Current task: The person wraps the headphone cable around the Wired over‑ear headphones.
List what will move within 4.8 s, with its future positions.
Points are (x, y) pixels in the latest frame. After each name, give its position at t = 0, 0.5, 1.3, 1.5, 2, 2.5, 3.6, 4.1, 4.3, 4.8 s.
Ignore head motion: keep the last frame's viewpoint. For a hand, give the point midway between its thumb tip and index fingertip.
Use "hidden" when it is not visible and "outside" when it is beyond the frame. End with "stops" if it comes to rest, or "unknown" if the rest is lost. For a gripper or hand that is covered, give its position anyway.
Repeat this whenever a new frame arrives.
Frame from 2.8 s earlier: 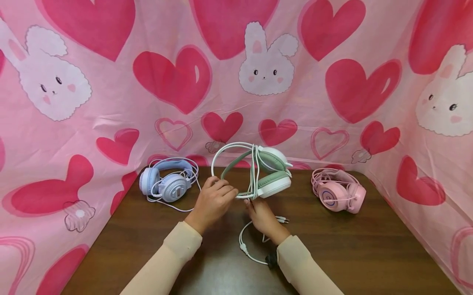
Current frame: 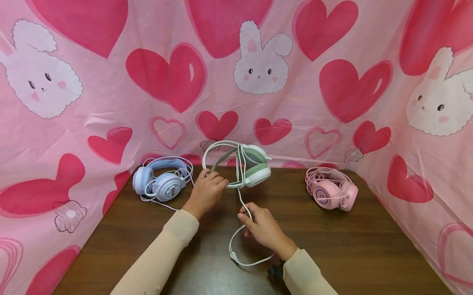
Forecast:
green and white wired headphones: (241, 166) (237, 169) (238, 172) (238, 173) (239, 175) (240, 179) (247, 186) (246, 191) (246, 193) (249, 196)
left hand: (225, 184) (222, 186) (222, 190) (222, 191) (223, 194) (224, 197) (226, 202) (224, 207) (223, 208) (225, 211)
right hand: (239, 217) (240, 216) (246, 203) (247, 201) (253, 197) (262, 180) (269, 167) (273, 166) (275, 164) (281, 159)

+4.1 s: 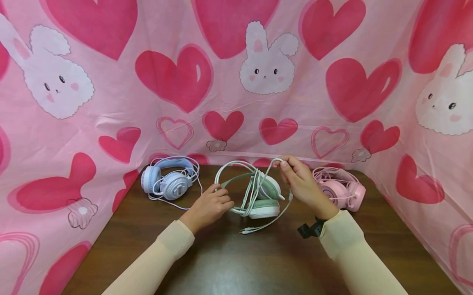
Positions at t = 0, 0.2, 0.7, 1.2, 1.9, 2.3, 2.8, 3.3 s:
green and white wired headphones: (252, 190) (252, 192) (255, 195) (257, 198) (263, 201) (265, 201) (268, 202) (270, 203)
left hand: (230, 206) (230, 207) (231, 210) (232, 212) (235, 215) (238, 215) stops
right hand: (279, 165) (281, 163) (287, 158) (286, 154) (287, 153) (288, 155) stops

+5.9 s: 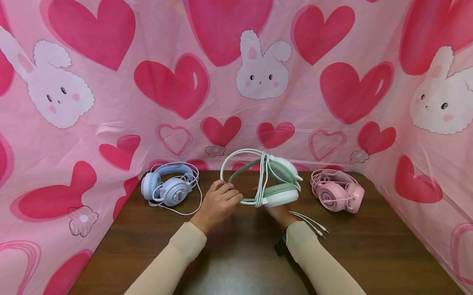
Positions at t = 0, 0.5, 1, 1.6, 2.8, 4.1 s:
green and white wired headphones: (264, 179) (260, 170) (257, 167) (253, 165) (249, 164) (250, 171)
left hand: (241, 198) (238, 190) (236, 187) (233, 184) (231, 183) (231, 188)

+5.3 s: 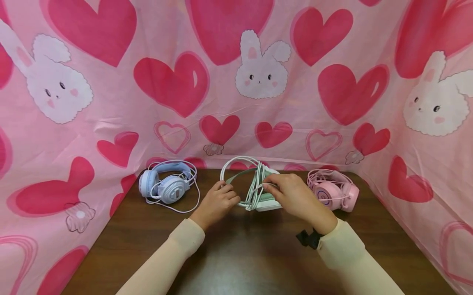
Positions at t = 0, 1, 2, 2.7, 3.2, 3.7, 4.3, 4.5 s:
green and white wired headphones: (254, 185) (265, 201) (272, 207) (273, 211) (271, 208) (266, 205) (262, 204) (260, 203)
left hand: (236, 200) (240, 211) (245, 215) (241, 211) (239, 207) (236, 203) (235, 200) (234, 198)
right hand: (263, 189) (273, 176) (276, 175) unknown

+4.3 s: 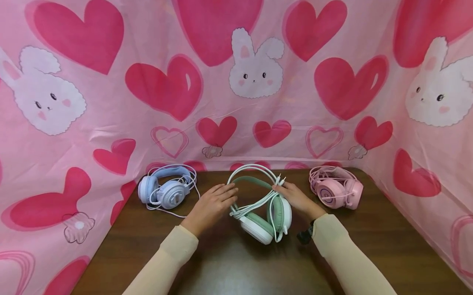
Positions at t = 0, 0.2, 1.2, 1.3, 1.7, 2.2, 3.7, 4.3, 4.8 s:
green and white wired headphones: (262, 206) (260, 203) (247, 191) (246, 190) (247, 186) (252, 185) (254, 189) (251, 191) (254, 195)
light blue wired headphones: (166, 188) (166, 188) (166, 188) (166, 188) (166, 188) (166, 188) (166, 188) (159, 190) (157, 192)
left hand: (234, 203) (233, 201) (201, 185) (196, 184) (169, 181) (147, 180) (146, 182) (146, 185) (139, 183)

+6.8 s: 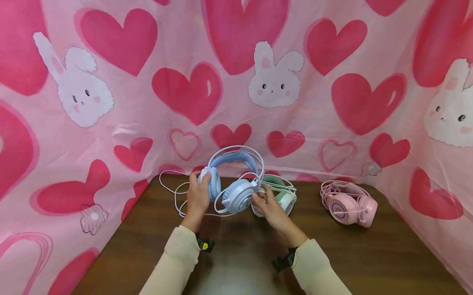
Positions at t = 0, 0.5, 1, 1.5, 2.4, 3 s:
light blue wired headphones: (231, 181) (240, 183) (252, 180) (263, 182) (276, 211) (281, 228)
left hand: (204, 173) (216, 172) (230, 174) (232, 184) (246, 214) (248, 259)
right hand: (259, 190) (258, 188) (266, 185) (290, 176) (299, 189) (291, 200)

